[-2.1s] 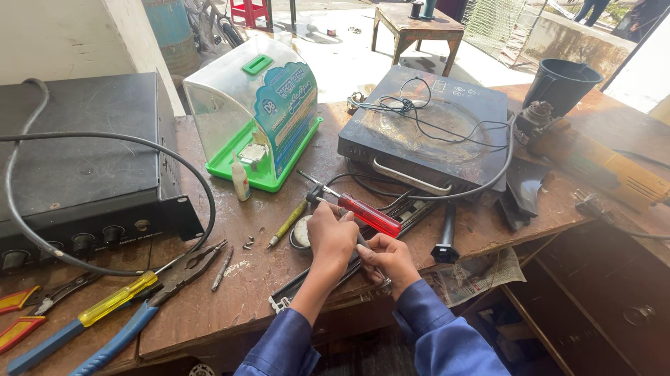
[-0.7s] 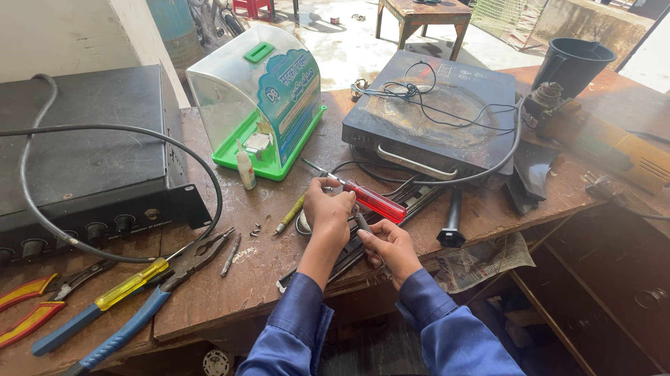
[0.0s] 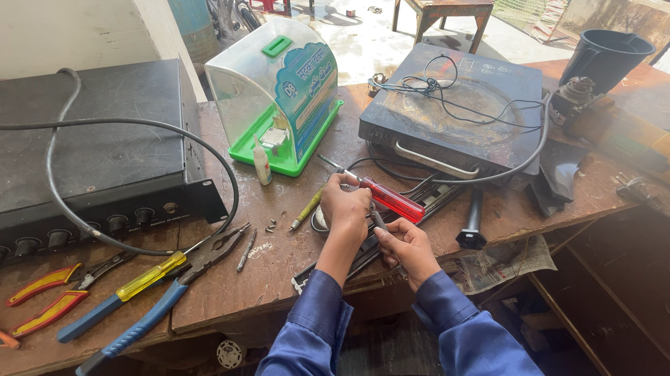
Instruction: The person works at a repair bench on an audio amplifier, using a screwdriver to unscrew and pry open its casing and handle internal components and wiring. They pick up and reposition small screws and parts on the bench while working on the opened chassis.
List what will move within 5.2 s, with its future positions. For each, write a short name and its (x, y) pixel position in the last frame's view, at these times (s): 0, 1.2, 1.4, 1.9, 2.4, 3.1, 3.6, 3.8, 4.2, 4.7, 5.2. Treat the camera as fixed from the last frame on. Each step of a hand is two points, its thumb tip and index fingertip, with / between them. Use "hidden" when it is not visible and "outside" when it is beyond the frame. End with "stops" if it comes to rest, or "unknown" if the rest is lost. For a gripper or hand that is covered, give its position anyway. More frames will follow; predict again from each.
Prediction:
dark metal soldering iron barrel with wires: (381, 226) (395, 217) (388, 217) (385, 219) (402, 207) (419, 202) (421, 199) (419, 198) (414, 200) (410, 203) (401, 201)
left hand: (368, 194)/(357, 183) (371, 177)/(365, 169) (358, 183)/(353, 174) (347, 193)/(347, 177) (375, 188)/(366, 175) (407, 180)/(395, 163) (404, 177)/(397, 163) (392, 177)/(391, 164) (383, 178)/(378, 168) (377, 172)/(373, 177) (368, 170)/(361, 184)
right hand: (379, 231)/(380, 232) (405, 219)/(394, 223) (397, 227)/(391, 223) (392, 237)/(394, 222) (409, 225)/(410, 210) (428, 217)/(418, 206) (430, 207)/(417, 208) (428, 206)/(418, 209) (422, 203)/(417, 211) (421, 206)/(417, 213) (414, 204)/(409, 211)

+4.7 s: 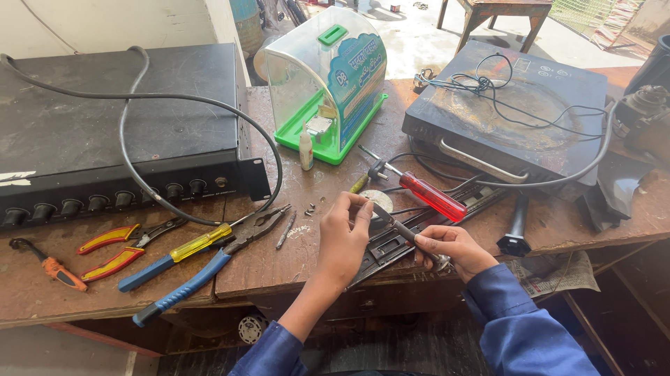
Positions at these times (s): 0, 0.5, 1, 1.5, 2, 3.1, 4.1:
dark metal soldering iron barrel with wires: (409, 235) (400, 231) (404, 219) (407, 218) (405, 221) (405, 210) (399, 208)
thin metal soldering bit: (286, 230) (286, 230) (286, 230) (292, 212) (295, 193) (373, 190) (375, 196)
left hand: (365, 202)/(362, 205) (357, 198)/(350, 212) (277, 201)/(280, 182) (276, 233)/(277, 217) (301, 211)/(296, 207) (378, 197)/(373, 190) (364, 215)/(370, 197)
right hand: (420, 240)/(416, 247) (413, 237)/(408, 243) (417, 224)/(409, 231) (416, 221)/(407, 227) (416, 224)/(406, 230) (415, 217)/(408, 219) (405, 218)/(403, 217)

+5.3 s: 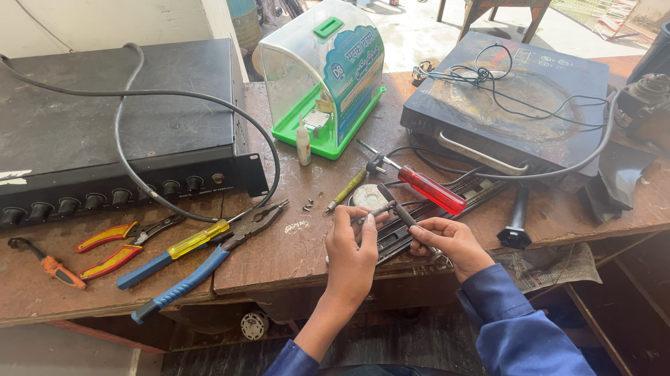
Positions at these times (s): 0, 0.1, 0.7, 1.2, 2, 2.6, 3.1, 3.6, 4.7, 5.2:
dark metal soldering iron barrel with wires: (408, 220) (408, 221) (405, 227) (408, 230) (414, 234) (414, 234) (413, 231) (414, 232) (412, 239) (415, 241)
thin metal soldering bit: (377, 212) (376, 213) (373, 217) (376, 218) (383, 221) (386, 221) (385, 219) (387, 217) (378, 226) (382, 227)
left hand: (370, 219)/(367, 216) (369, 221)/(366, 220) (366, 220)/(359, 225) (364, 216)/(358, 230) (372, 223)/(363, 227) (376, 223)/(370, 226) (376, 220)/(370, 216) (378, 219)/(371, 215) (356, 230)/(345, 212) (316, 227)/(314, 219)
right hand: (417, 232)/(411, 230) (416, 233)/(410, 230) (412, 240)/(411, 238) (412, 244)/(415, 239) (416, 246)/(419, 243) (416, 246)/(421, 243) (413, 245)/(419, 239) (411, 246)/(409, 214) (412, 252)/(409, 245) (414, 253)/(410, 246)

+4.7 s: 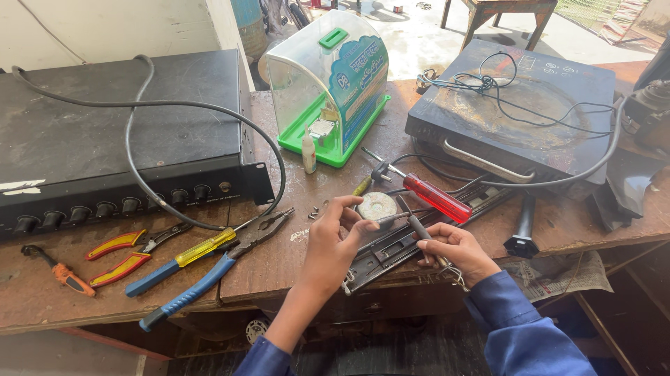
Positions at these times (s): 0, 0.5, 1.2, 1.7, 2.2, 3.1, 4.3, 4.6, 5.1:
dark metal soldering iron barrel with wires: (422, 232) (425, 234) (429, 235) (430, 239) (430, 239) (429, 242) (429, 247) stops
thin metal soldering bit: (389, 218) (392, 220) (398, 220) (398, 222) (398, 224) (396, 227) (395, 233) stops
left hand: (371, 219)/(359, 203) (332, 217)/(329, 210) (332, 232)/(324, 183) (327, 244)/(349, 218) (329, 243)/(293, 181) (316, 238)/(331, 227) (280, 252)/(290, 258) (280, 242)/(294, 249) (277, 254)/(289, 260)

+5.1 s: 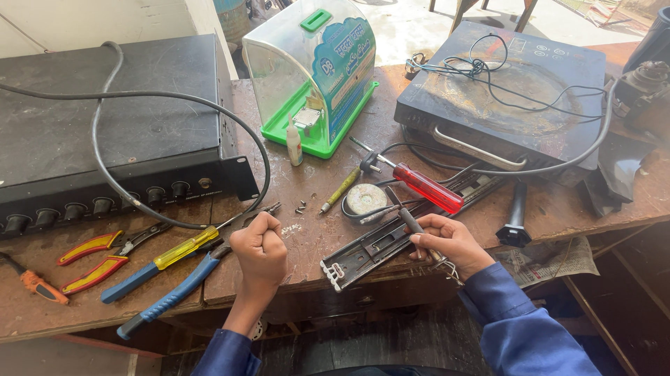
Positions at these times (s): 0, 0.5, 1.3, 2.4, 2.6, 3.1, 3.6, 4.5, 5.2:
thin metal soldering bit: (380, 214) (379, 215) (377, 216) (399, 207) (400, 192) (408, 194) stops
yellow-handled screwdriver: (195, 243) (195, 243) (195, 243) (195, 243) (195, 243) (195, 243) (195, 243) (195, 243) (121, 317)
left hand: (266, 232)/(277, 237) (266, 232)/(277, 239) (316, 235)/(325, 220) (315, 241)/(324, 228) (315, 242)/(324, 228) (314, 242)/(324, 229) (314, 240)/(323, 228) (321, 263)/(329, 247) (217, 269)/(178, 243)
right hand: (415, 239)/(409, 230) (415, 240)/(409, 232) (413, 239)/(409, 233) (417, 231)/(415, 229) (416, 232)/(415, 229) (420, 231)/(416, 228) (423, 231)/(415, 227) (429, 229)/(411, 228) (428, 223)/(409, 224)

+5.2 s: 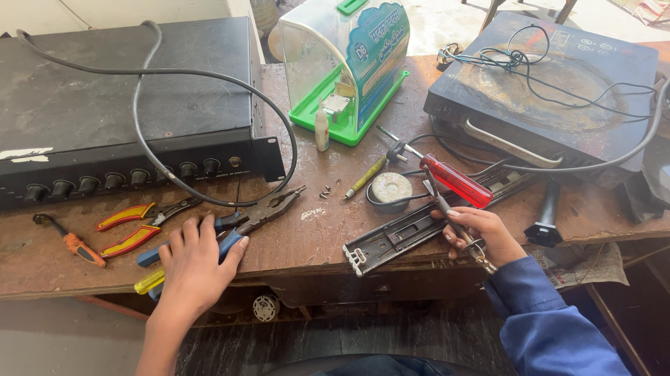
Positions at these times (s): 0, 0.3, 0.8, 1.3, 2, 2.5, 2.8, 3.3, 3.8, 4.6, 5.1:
thin metal soldering bit: (432, 184) (432, 183) (433, 181) (432, 182) (431, 183) (433, 183) (432, 181) (436, 179) (438, 179) (444, 177) (464, 190)
blue-handled long-nose pliers: (242, 225) (244, 224) (242, 224) (242, 224) (242, 224) (242, 224) (243, 225) (247, 223) (248, 224) (254, 229) (300, 185)
yellow-handled screwdriver: (153, 279) (149, 276) (147, 272) (149, 270) (168, 216) (191, 221) stops
left hand: (242, 243)/(206, 216) (242, 239)/(209, 215) (214, 234)/(212, 232) (223, 236)/(218, 238) (227, 217)/(236, 208) (217, 232)/(188, 225) (239, 250)/(197, 245) (241, 254)/(197, 241) (238, 252)/(209, 234) (219, 266)/(203, 223) (272, 226)/(247, 181)

